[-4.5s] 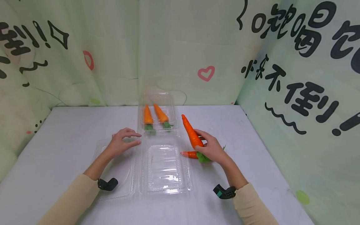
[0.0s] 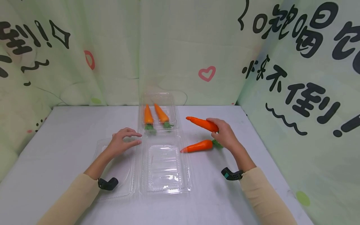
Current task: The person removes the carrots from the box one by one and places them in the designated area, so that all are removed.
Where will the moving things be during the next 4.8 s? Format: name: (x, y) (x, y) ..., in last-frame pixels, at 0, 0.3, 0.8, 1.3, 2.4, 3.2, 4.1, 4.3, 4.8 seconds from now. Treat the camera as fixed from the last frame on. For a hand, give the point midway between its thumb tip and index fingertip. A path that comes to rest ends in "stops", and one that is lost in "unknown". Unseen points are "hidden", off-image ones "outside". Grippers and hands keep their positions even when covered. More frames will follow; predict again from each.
dark orange toy carrot: (205, 124) (204, 125) (201, 126) (200, 129) (199, 135) stops
left hand: (147, 138) (147, 138) (147, 138) (147, 138) (146, 135) (145, 128) (145, 125) (145, 125) (148, 124)
right hand: (213, 126) (212, 126) (209, 127) (207, 130) (207, 134) (200, 128) (190, 126) (189, 126) (185, 125)

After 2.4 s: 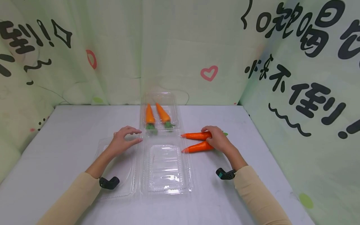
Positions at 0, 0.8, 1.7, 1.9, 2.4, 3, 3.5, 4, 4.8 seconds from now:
left hand: (148, 135) (146, 128) (146, 125) (147, 124) (149, 123) (152, 122) stops
right hand: (208, 135) (202, 128) (192, 126) (190, 126) (186, 125) (184, 124) (183, 124) (183, 124) (181, 127)

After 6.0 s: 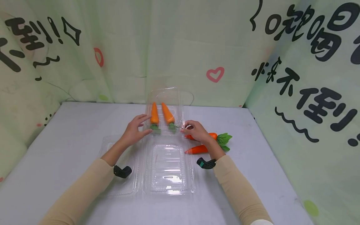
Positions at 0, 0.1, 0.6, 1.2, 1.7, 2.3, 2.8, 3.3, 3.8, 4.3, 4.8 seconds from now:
clear plastic clamshell box: (165, 112) (165, 112) (163, 112) (164, 112) (164, 111) (163, 109) (161, 108) (159, 108) (155, 109) (151, 110) (146, 111)
left hand: (157, 123) (157, 123) (157, 123) (157, 122) (156, 121) (155, 120) (153, 118) (150, 117) (147, 117) (142, 117) (134, 118)
right hand: (186, 130) (186, 130) (188, 130) (187, 129) (188, 128) (185, 123) (181, 120) (176, 119) (173, 119) stops

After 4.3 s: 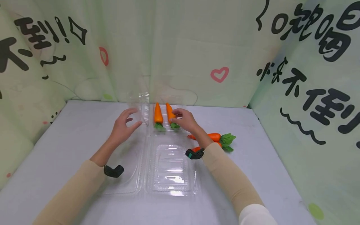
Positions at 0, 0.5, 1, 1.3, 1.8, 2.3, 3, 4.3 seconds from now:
clear plastic clamshell box: (155, 109) (150, 111) (147, 113) (147, 114) (147, 115) (147, 115) (147, 116) (148, 119)
left hand: (146, 116) (138, 117) (131, 118) (129, 119) (123, 119) (121, 120) (118, 119) (121, 122)

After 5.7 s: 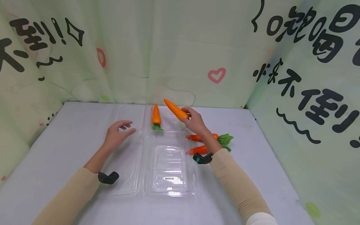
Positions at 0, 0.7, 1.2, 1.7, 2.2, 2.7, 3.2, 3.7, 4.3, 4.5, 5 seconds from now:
light orange toy carrot: (178, 111) (181, 112) (184, 112) (187, 112) (192, 114) (199, 117) (204, 121) (204, 123) (202, 126) (201, 127) (201, 129)
left hand: (140, 126) (146, 127) (148, 127) stops
right hand: (186, 114) (190, 114) (193, 114) (196, 115) (201, 116) (207, 119) (212, 122) (213, 124) (211, 126) stops

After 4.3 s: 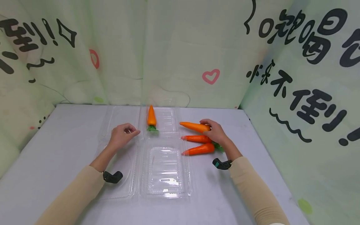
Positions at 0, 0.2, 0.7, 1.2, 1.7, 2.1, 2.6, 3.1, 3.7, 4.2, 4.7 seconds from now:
right hand: (206, 127) (205, 128) (205, 128) (205, 121) (203, 120) (200, 119) (194, 119) (190, 119) (186, 119) (182, 119) (178, 119)

